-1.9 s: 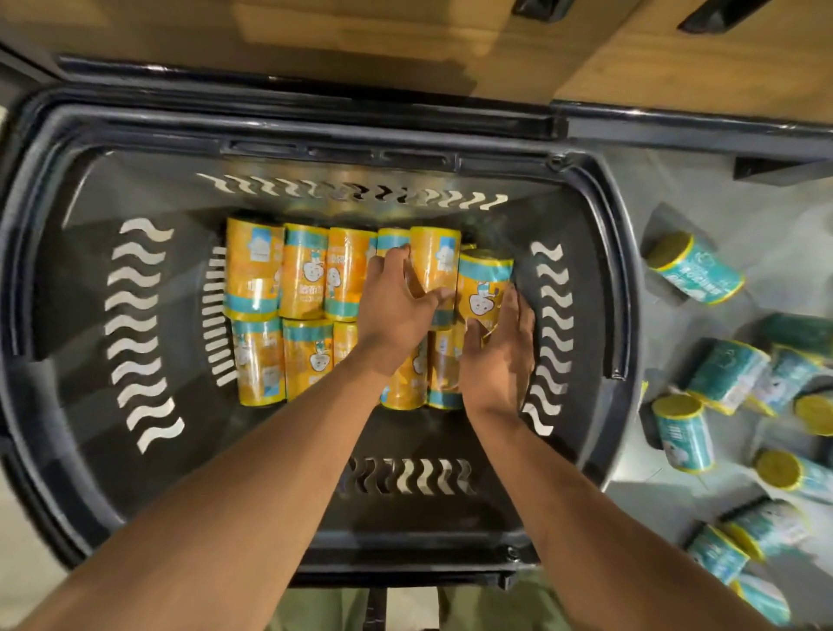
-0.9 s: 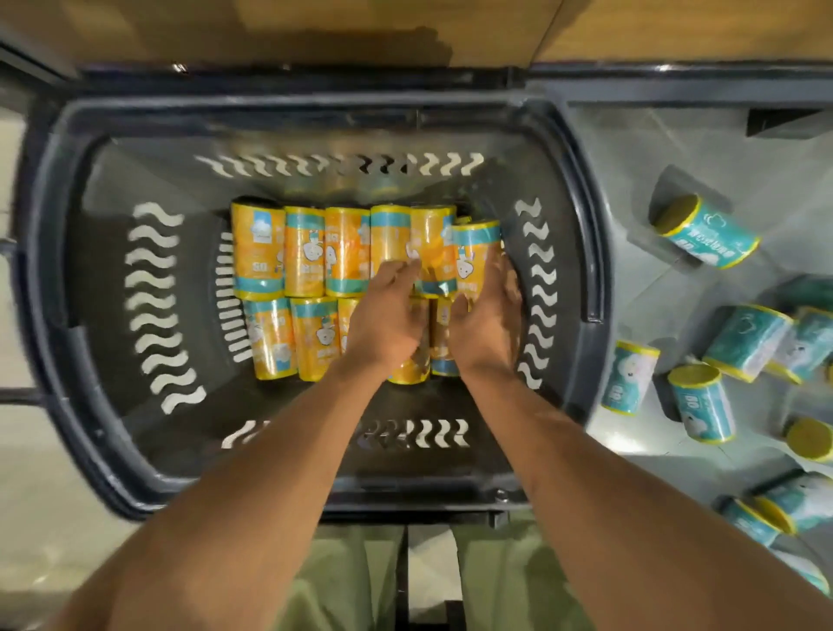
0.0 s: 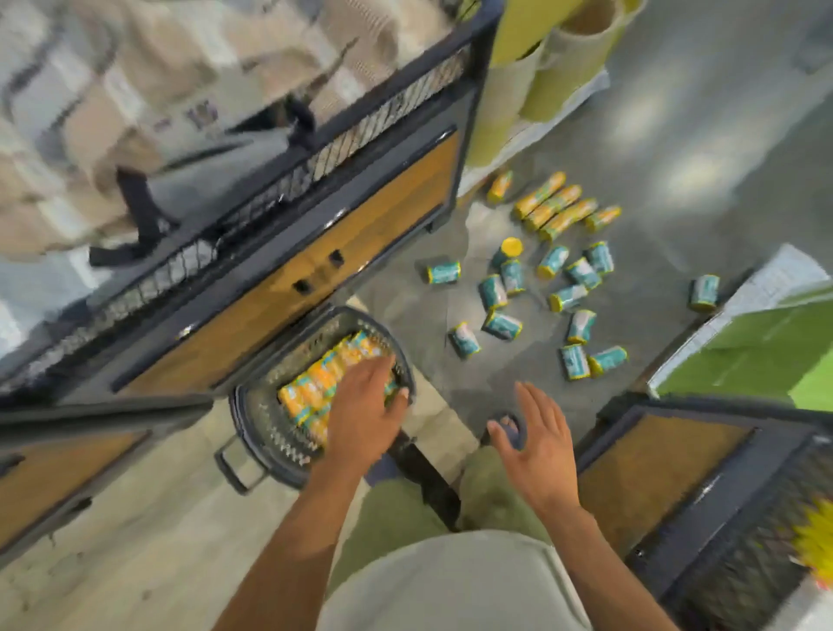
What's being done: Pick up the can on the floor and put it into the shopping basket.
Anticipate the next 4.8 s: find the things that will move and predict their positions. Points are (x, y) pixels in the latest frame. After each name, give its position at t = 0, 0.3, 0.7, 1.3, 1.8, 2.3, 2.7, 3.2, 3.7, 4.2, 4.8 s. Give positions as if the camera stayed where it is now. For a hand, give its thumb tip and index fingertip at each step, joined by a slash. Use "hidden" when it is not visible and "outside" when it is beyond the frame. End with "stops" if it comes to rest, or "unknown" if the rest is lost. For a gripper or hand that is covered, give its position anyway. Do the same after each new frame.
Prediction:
orange can with teal band: (556, 226) (556, 226) (556, 226) (556, 226) (556, 226) (556, 226) (556, 226) (631, 178) (685, 166) (573, 375) (382, 448)
orange can with teal band: (603, 217) (603, 217) (603, 217) (603, 217) (603, 217) (603, 217) (605, 215) (679, 177) (742, 133) (630, 268) (435, 362)
left hand: (408, 388)/(394, 359) (529, 371)/(507, 337) (693, 264)/(662, 237) (764, 150)/(730, 142) (728, 101)/(697, 101) (591, 208)/(575, 206) (569, 231)/(555, 220) (656, 170)/(635, 173) (724, 150)/(702, 158) (608, 367)/(569, 382) (399, 438)/(371, 444)
right hand: (499, 420)/(524, 387) (627, 377)/(644, 349) (754, 346)/(769, 325) outside (785, 113)/(778, 117) (621, 202)/(622, 215) (600, 209)/(605, 216) (683, 174)/(687, 172) (755, 137)/(748, 127) (634, 287)/(630, 273) (432, 374)/(428, 356)

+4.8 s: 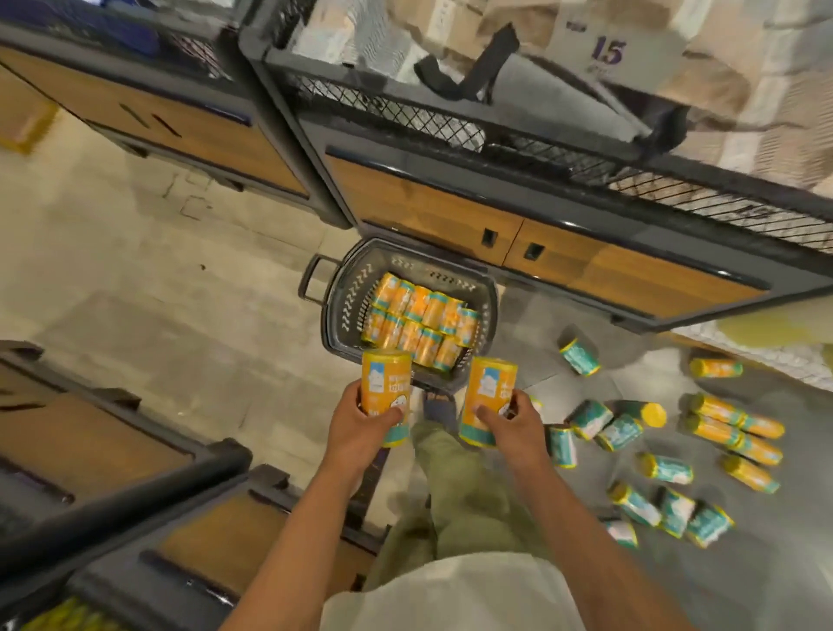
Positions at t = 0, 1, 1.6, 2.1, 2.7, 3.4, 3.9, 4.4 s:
orange can with teal band: (385, 394) (367, 319) (369, 323) (376, 323) stops
orange can with teal band: (487, 401) (440, 351) stops
left hand: (402, 405)/(384, 382) (373, 324)/(362, 316) (371, 329)/(364, 311) (366, 328)/(376, 306) (453, 468)/(480, 426) outside outside outside
right hand: (474, 404)/(489, 391) (430, 349)/(446, 350) (427, 350)/(448, 351) (398, 357)/(427, 356) (535, 554)/(587, 562) outside outside outside

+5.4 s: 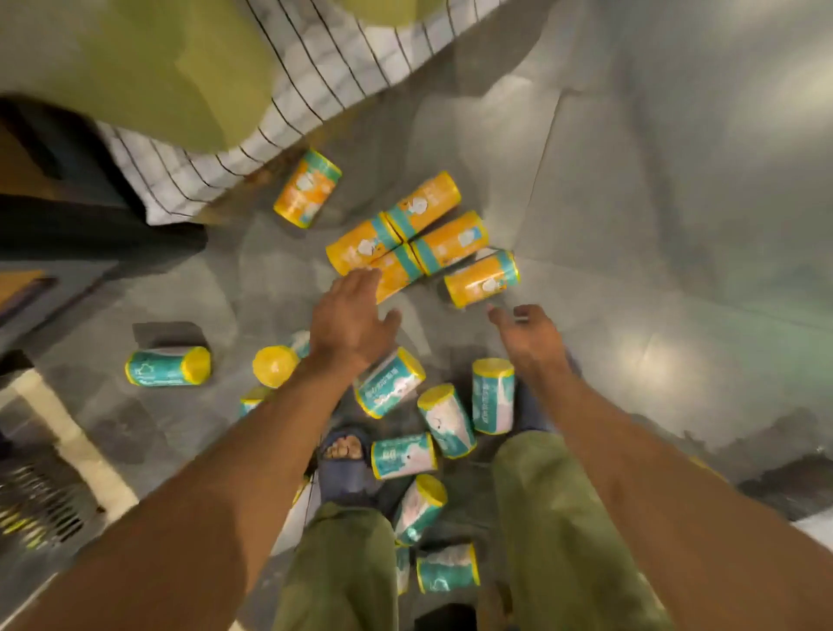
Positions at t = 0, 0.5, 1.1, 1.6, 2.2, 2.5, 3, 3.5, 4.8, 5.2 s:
orange can with teal band: (392, 272) (401, 282) outside hidden hidden hidden outside outside outside outside
orange can with teal band: (482, 278) (479, 284) outside hidden hidden outside outside outside outside outside
left hand: (395, 307)/(374, 275) (414, 302)/(395, 275) outside unknown
right hand: (486, 296)/(507, 310) (470, 274)/(485, 282) outside/(627, 627) unknown

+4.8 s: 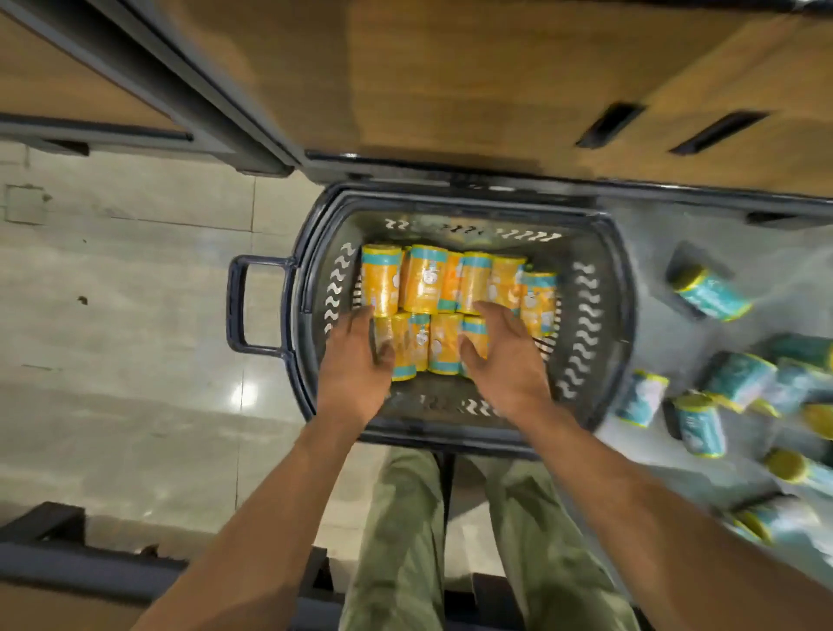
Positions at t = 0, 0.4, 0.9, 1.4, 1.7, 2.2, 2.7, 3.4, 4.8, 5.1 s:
left hand: (386, 347)/(371, 310) outside unknown
right hand: (465, 340)/(481, 309) outside unknown

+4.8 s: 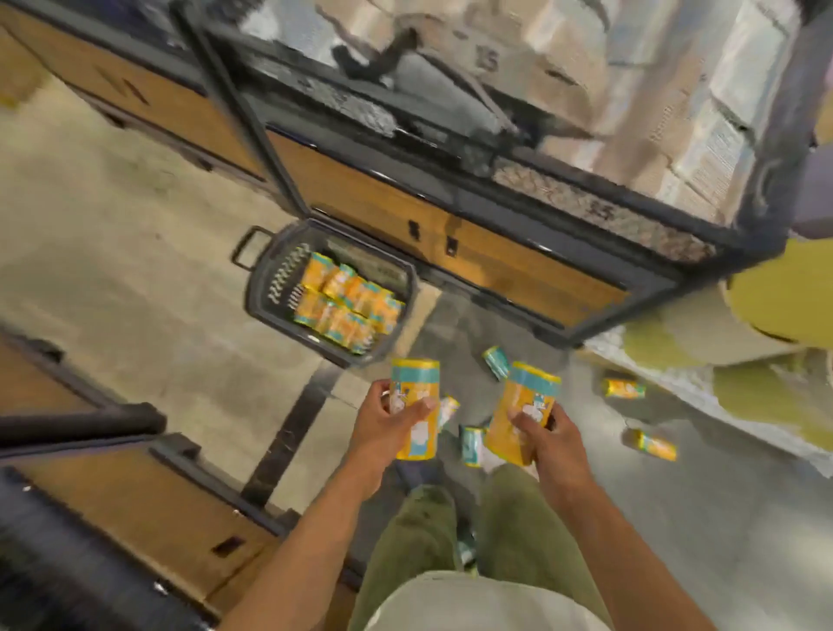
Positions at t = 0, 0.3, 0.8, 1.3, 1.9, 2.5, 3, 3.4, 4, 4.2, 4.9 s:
orange can with teal band: (415, 409) (289, 357) (256, 293) (304, 299) (322, 313) stops
orange can with teal band: (522, 412) (391, 345) (324, 296) (330, 304) (338, 323) stops
left hand: (419, 403)/(400, 391) (292, 347)/(279, 338) (259, 283)/(250, 272) (310, 296)/(306, 288) (328, 313)/(316, 300) (311, 315)/(317, 302) (275, 282)/(299, 267) (327, 365)/(366, 343) (589, 501)/(614, 464) (646, 501)/(663, 468) outside
right hand: (501, 415)/(510, 404) (373, 348)/(384, 338) (305, 283)/(326, 281) (322, 296)/(331, 298) (327, 314)/(341, 325) (330, 322)/(341, 323) (294, 332)/(326, 334) (337, 444)/(381, 462) (562, 593)/(604, 610) (642, 616)/outside outside

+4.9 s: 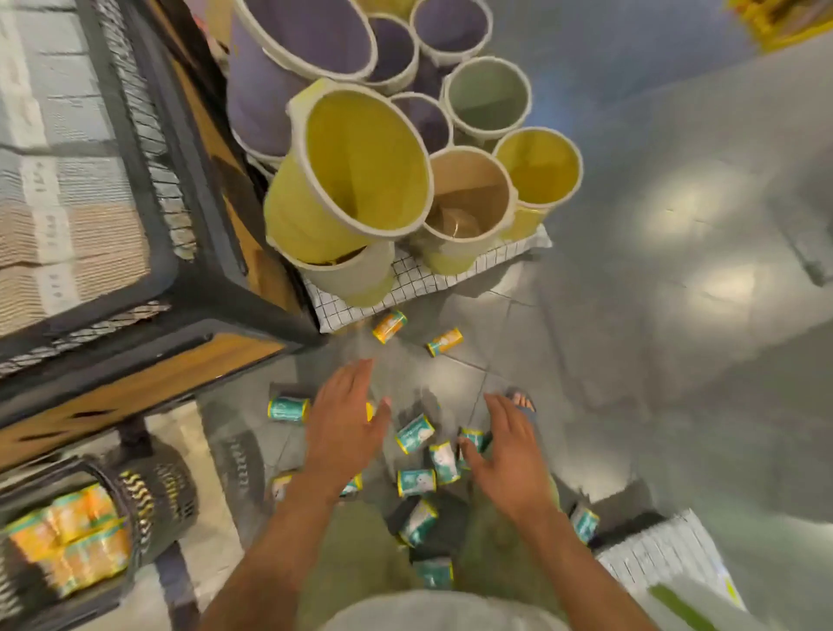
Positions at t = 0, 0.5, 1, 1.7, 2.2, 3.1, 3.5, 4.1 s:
orange can with teal band: (389, 325) (389, 325) (393, 324) (383, 397) outside outside outside (61, 512)
orange can with teal band: (444, 342) (444, 342) (441, 348) (450, 412) (188, 583) outside outside (81, 510)
left hand: (384, 399)/(368, 363) (412, 347)/(396, 335) (399, 339)/(383, 325) (392, 418)/(377, 404) outside outside outside (80, 513)/(62, 514)
right hand: (463, 437)/(486, 399) (460, 356)/(466, 339) (450, 354)/(445, 341) (441, 424)/(449, 408) (184, 592)/(200, 564) outside outside/(16, 556) (87, 510)/(114, 495)

